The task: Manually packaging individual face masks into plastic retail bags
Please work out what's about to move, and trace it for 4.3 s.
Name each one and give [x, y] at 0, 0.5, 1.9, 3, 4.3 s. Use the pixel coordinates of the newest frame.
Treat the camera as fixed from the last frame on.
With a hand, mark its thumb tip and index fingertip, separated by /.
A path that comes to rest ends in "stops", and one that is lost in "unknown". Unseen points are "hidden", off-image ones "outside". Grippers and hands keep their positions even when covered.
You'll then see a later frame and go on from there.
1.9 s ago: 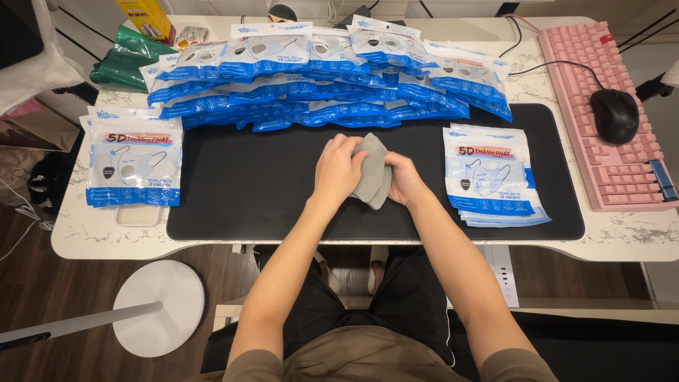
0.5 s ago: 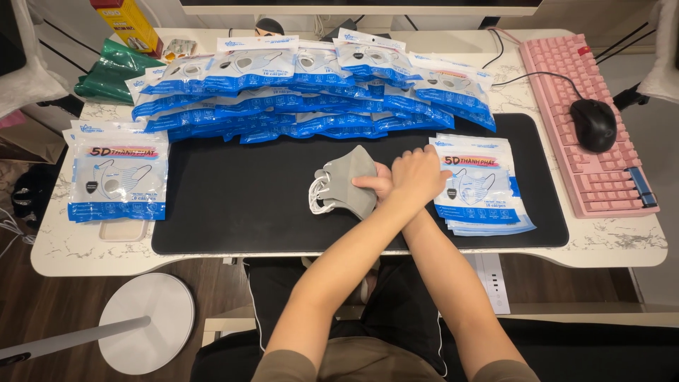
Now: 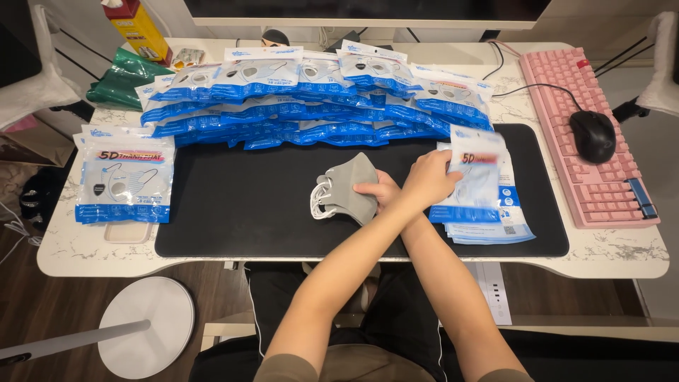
stack of gray face masks with white ear loops: [349, 188] hidden [352, 185] [362, 188] [364, 184]
blue and white plastic mask bag: [470, 175] [330, 196] [291, 180] [301, 176] [314, 175]
left hand: [461, 174]/[452, 161] [329, 157]/[342, 144] [313, 188]/[319, 167] [337, 203]/[333, 190] [343, 191]/[349, 169]
right hand: [351, 186]/[354, 176] [343, 182]/[340, 169] [352, 181]/[349, 167] [368, 187]/[363, 166] [351, 178]/[365, 191]

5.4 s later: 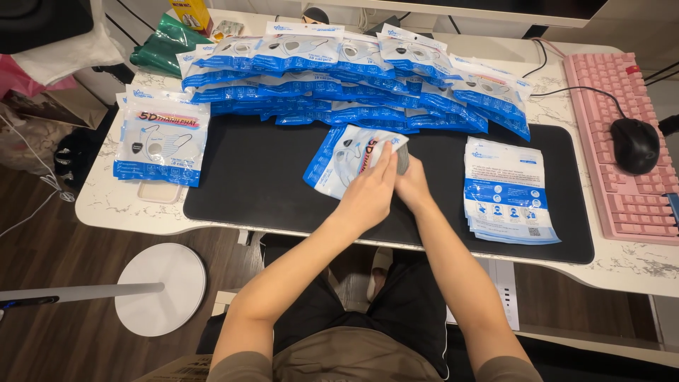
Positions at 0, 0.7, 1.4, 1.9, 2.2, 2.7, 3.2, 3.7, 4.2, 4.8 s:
blue and white plastic mask bag: [350, 161] [373, 174] [372, 168] [372, 180] [371, 185] [369, 186] [367, 196] [366, 199] [365, 199] [365, 180]
left hand: [381, 186]/[392, 154] [420, 205]/[436, 166] [345, 144]/[351, 147] [349, 149]/[349, 146] [341, 149]/[344, 151] [344, 148]/[345, 157] [361, 163]/[357, 164] [358, 163]/[357, 162] [359, 162]/[357, 161] [341, 147]/[343, 148]
right hand: [374, 166]/[384, 168] [392, 169]/[400, 156] [395, 142]/[397, 140] [388, 152]/[392, 147] [395, 148]/[396, 150] [392, 150]/[394, 155] [382, 163]/[387, 164] [376, 163]/[380, 161] [359, 165]/[365, 159] [376, 153]/[399, 124]

